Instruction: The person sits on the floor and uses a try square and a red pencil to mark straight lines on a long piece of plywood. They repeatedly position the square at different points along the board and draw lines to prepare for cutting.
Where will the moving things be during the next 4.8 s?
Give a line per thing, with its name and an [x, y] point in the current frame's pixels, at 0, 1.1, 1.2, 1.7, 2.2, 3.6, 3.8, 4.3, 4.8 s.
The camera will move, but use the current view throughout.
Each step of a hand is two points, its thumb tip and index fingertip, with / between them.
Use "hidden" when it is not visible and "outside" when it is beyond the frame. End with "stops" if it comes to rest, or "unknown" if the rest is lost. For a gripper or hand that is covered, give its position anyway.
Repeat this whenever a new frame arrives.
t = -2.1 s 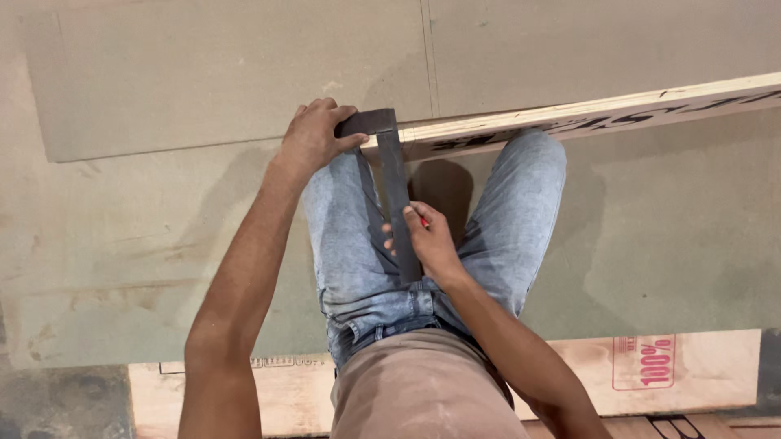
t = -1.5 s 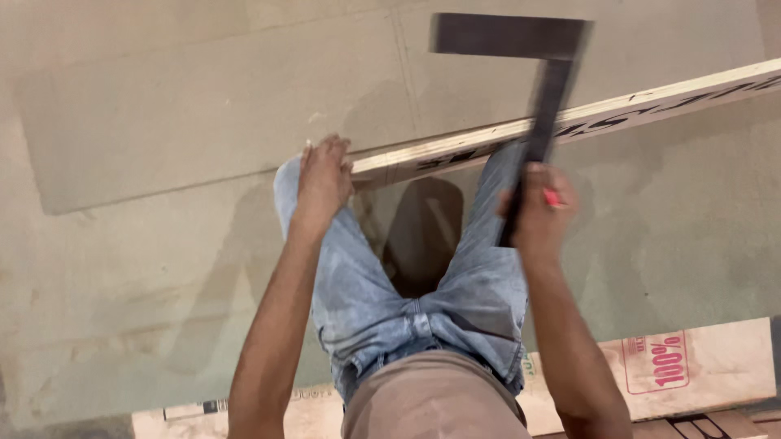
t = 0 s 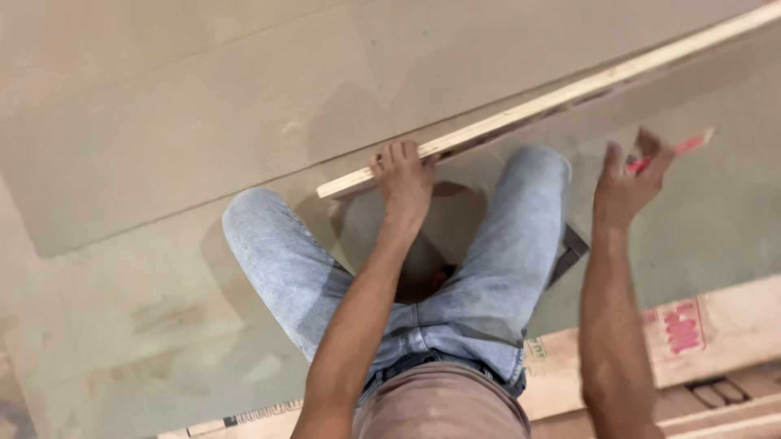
black metal try square: [570, 254] [570, 254] [570, 254] [557, 267] [564, 268] [536, 158] [522, 154] [529, 171] [529, 171]
red pencil: [671, 151] [387, 139] [503, 147] [561, 309] [563, 308] [541, 203] [542, 192] [561, 147] [357, 7]
long plywood plank printed Blue Star: [586, 88] [483, 132] [500, 127] [527, 133] [524, 133] [486, 173] [476, 176] [448, 191] [448, 191]
left hand: [437, 159]/[415, 147] [338, 114]/[316, 85] [395, 109]/[380, 85] [518, 141]/[485, 137] [477, 126]/[442, 130] [393, 181]/[368, 154] [394, 205]/[364, 168] [378, 177]/[368, 176] [351, 110]/[328, 98]
right hand: [612, 146]/[647, 133] [352, 184]/[367, 143] [456, 183]/[465, 152] [520, 289]/[542, 294] [537, 279]/[546, 288] [521, 200]/[528, 201] [515, 195]/[527, 196] [548, 149]/[552, 141] [352, 31]/[343, 5]

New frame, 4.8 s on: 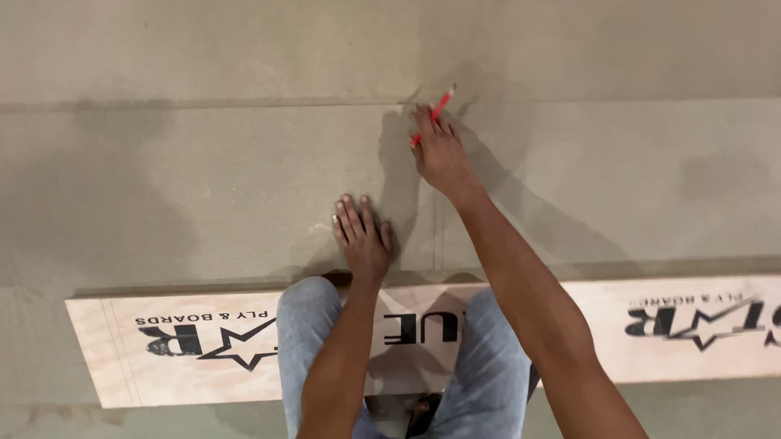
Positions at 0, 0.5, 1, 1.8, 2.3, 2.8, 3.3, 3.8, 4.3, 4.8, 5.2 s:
black metal try square: [533, 378] [533, 378] [533, 378] [533, 378] [533, 378] [533, 378] [533, 378] [533, 378] [579, 382] [702, 307] outside
red pencil: [434, 115] [412, 91] [429, 130] [524, 404] [651, 356] [327, 316] [93, 271] [607, 405] [669, 382] [726, 361] [706, 365]
long grey-brown MDF board: [433, 185] [432, 185] [435, 200] [435, 375] [430, 324] [251, 364] [188, 306] [255, 309] [378, 267] [434, 306] [437, 297]
left hand: [384, 220]/[362, 197] [381, 218]/[363, 195] [383, 233]/[354, 218] [398, 407]/[355, 386] [383, 373]/[352, 353] [108, 401]/[60, 401] [347, 279]/[345, 260] [363, 286]/[339, 265] [543, 266]/[551, 243] [555, 276]/[551, 261] [544, 261]/[535, 242]
right hand: [417, 139]/[418, 106] [388, 102]/[398, 99] [399, 140]/[400, 130] [488, 408]/[487, 399] [570, 360]/[603, 360] [299, 350]/[312, 330] [115, 310]/[90, 293] [576, 397]/[588, 387] [531, 422]/[543, 409] [675, 347]/[685, 344] outside

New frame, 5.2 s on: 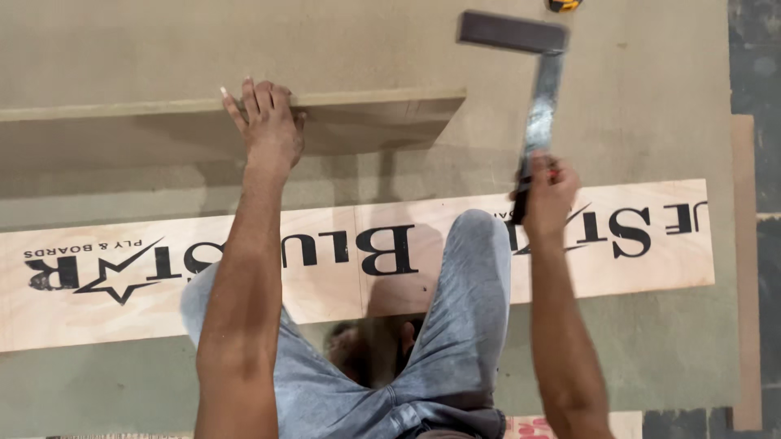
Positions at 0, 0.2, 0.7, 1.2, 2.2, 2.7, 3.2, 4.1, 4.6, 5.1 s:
black metal try square: [544, 98] [470, 115] [393, 144] [397, 142] [400, 145] [400, 145] [401, 145] [399, 145] [408, 146] [411, 146]
red pencil: [493, 227] [476, 221] [418, 202] [449, 152] [432, 134] [430, 128] [433, 131] [445, 132] stops
long grey-brown MDF board: [207, 132] [190, 139] [159, 147] [175, 133] [196, 131] stops
left hand: [303, 117]/[284, 94] [301, 123]/[284, 101] [356, 127]/[339, 55] [361, 98]/[352, 66] [360, 104]/[356, 75] [358, 104]/[354, 75] [360, 105]/[355, 76] [359, 103]/[354, 72] [366, 106]/[365, 77] [366, 104]/[367, 76]
right hand: [534, 154]/[530, 165] [466, 168]/[465, 179] [405, 193]/[398, 195] [448, 158]/[448, 130] [433, 144]/[429, 116] [430, 137]/[425, 110] [435, 140]/[430, 113] [446, 140]/[440, 116] [455, 139]/[452, 115] [452, 145]/[446, 118]

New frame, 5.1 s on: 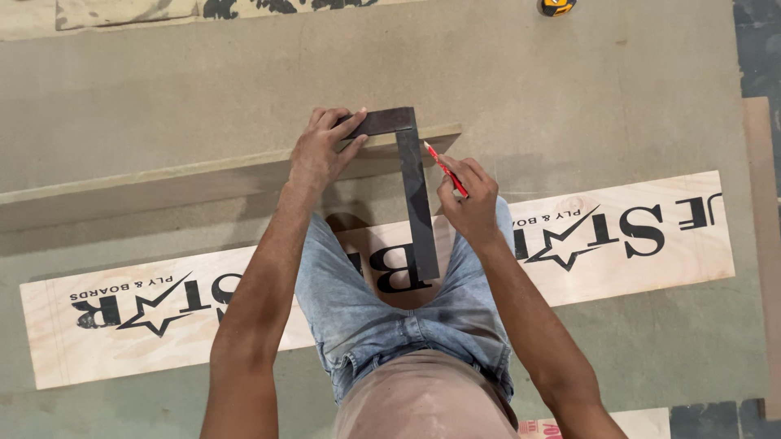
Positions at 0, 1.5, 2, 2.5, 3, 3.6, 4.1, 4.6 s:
black metal try square: [412, 173] [412, 172] [412, 172] [411, 171] [400, 175] [471, 153] [617, 129] [616, 151]
red pencil: [447, 169] [437, 160] [438, 164] [434, 157] [456, 187] [484, 224] [566, 173] [568, 194]
long grey-brown MDF board: [214, 185] [213, 184] [212, 185] [210, 185] [219, 185] [219, 184] [323, 170] [355, 193]
left hand: [365, 141]/[364, 114] [364, 140]/[363, 115] [363, 137]/[364, 112] [363, 139]/[363, 114] [368, 134]/[350, 117] [252, 169]/[230, 159] [491, 132]/[488, 131] [290, 198]/[290, 171]
right hand: [450, 178]/[441, 155] [438, 171]/[431, 145] [439, 172]/[431, 146] [438, 172]/[430, 143] [418, 209]/[403, 214] [470, 197]/[455, 211] [578, 201]/[556, 209] [580, 215]/[561, 216]

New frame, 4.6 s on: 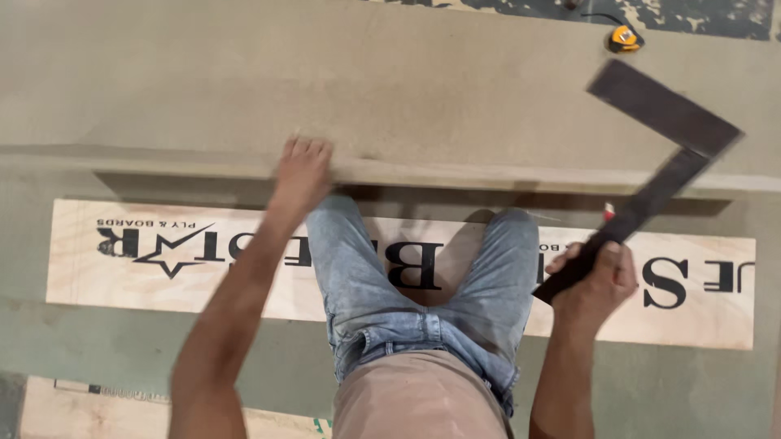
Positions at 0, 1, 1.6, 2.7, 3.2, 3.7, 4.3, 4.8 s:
black metal try square: [669, 183] [429, 160] stops
red pencil: [609, 217] [449, 211] [449, 205] [461, 141] [461, 135] [462, 141] stops
long grey-brown MDF board: [390, 179] [423, 140] [432, 128] stops
left hand: [328, 170]/[334, 144] [387, 143]/[378, 65] [400, 117]/[393, 84] [396, 112]/[386, 85] stops
right hand: [618, 240]/[596, 238] [435, 192]/[422, 201] [438, 191]/[428, 192] [462, 146]/[462, 127] [462, 139]/[458, 123] [462, 148]/[461, 128] [458, 148]/[458, 124] [455, 149]/[453, 122]

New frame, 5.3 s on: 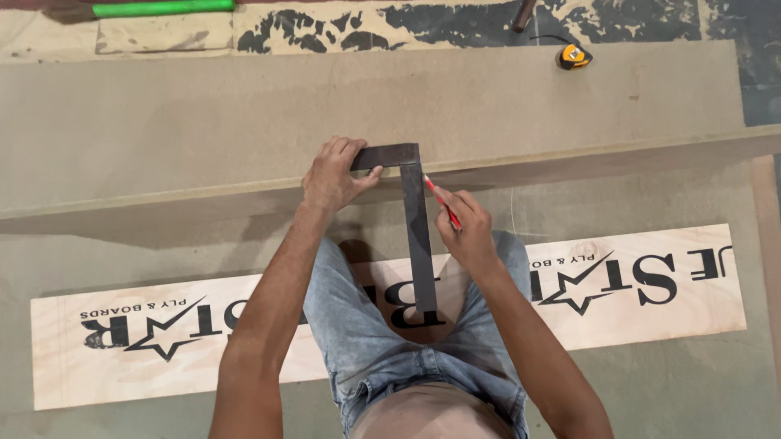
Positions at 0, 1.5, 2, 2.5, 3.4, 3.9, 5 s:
red pencil: [443, 202] [459, 200] [456, 197] [456, 197] [453, 202] [452, 194] [455, 252]
left hand: [376, 170]/[362, 144] [377, 169]/[378, 141] [377, 169]/[378, 142] [377, 171]/[376, 146] [387, 187]/[374, 146] [386, 184]/[375, 146] [388, 182]/[356, 148]
right hand: [443, 207]/[437, 186] [461, 206]/[456, 185] [458, 204]/[452, 183] [460, 202]/[452, 183] [452, 209]/[449, 186] [452, 205]/[448, 183] [440, 234]/[430, 230]

